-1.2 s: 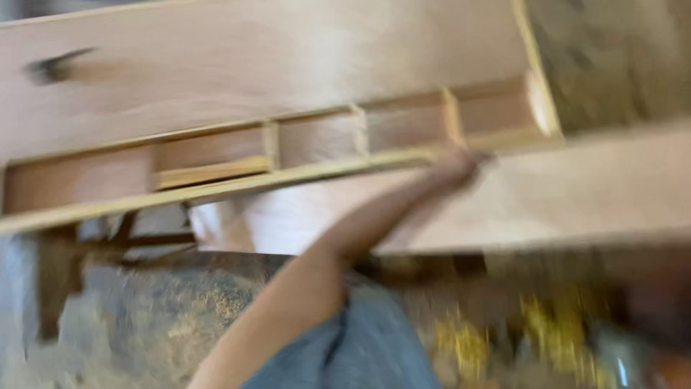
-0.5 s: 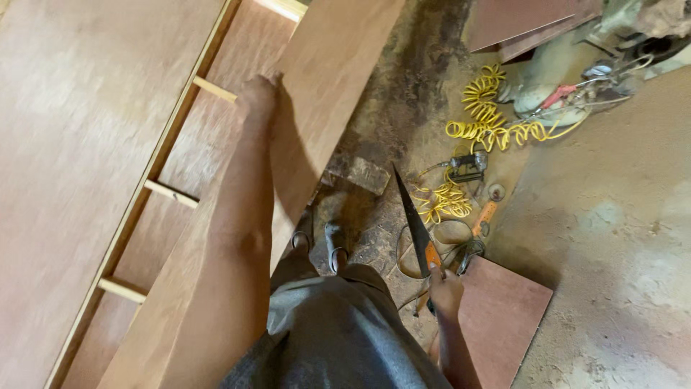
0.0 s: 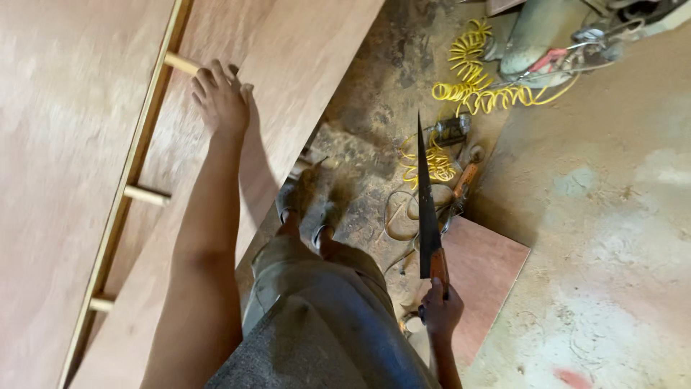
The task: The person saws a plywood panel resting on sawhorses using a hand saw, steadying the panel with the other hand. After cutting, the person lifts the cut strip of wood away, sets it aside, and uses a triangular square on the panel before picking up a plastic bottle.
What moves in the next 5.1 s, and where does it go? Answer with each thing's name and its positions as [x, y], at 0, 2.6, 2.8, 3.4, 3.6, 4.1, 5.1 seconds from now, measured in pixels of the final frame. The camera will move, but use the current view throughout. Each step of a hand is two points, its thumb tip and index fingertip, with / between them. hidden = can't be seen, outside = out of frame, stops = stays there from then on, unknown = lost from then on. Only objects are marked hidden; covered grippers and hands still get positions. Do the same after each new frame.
long plywood strip: [265, 135] hidden outside [198, 308] [225, 240] [212, 252] [214, 188]
hand saw with orange handle: [429, 227] outside [363, 332] [237, 181] [108, 128] [102, 155] [86, 154]
right hand: [438, 282]/[430, 289] outside [376, 384]/[383, 373] [254, 241]/[258, 236] [124, 213]/[119, 200] [343, 160]/[346, 164] [275, 174]/[280, 172]

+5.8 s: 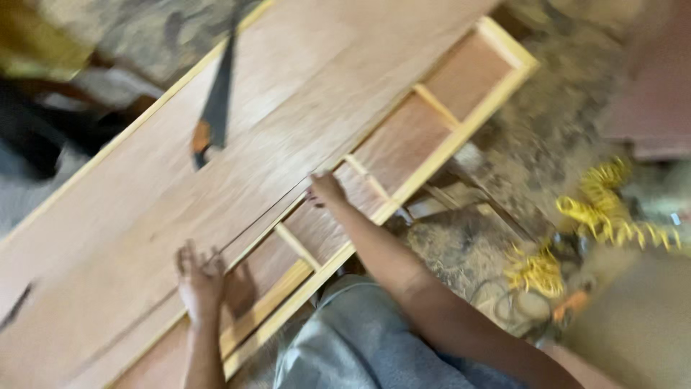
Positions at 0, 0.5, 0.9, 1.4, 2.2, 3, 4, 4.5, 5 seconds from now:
long plywood strip: [275, 157] [239, 222] stops
plastic cola bottle of white glue: hidden hidden hidden hidden hidden hidden hidden [141, 200] [151, 355]
left hand: [217, 256]/[189, 241] [311, 353]/[313, 363] outside outside outside outside [296, 370]/[302, 370] outside outside
right hand: [309, 172]/[313, 177] [320, 263]/[323, 268] [263, 321]/[238, 330] [324, 317]/[312, 333] [319, 342]/[317, 348] [395, 337]/[399, 330] [259, 239]/[259, 240] [187, 241]/[165, 197] [190, 364]/[155, 336]

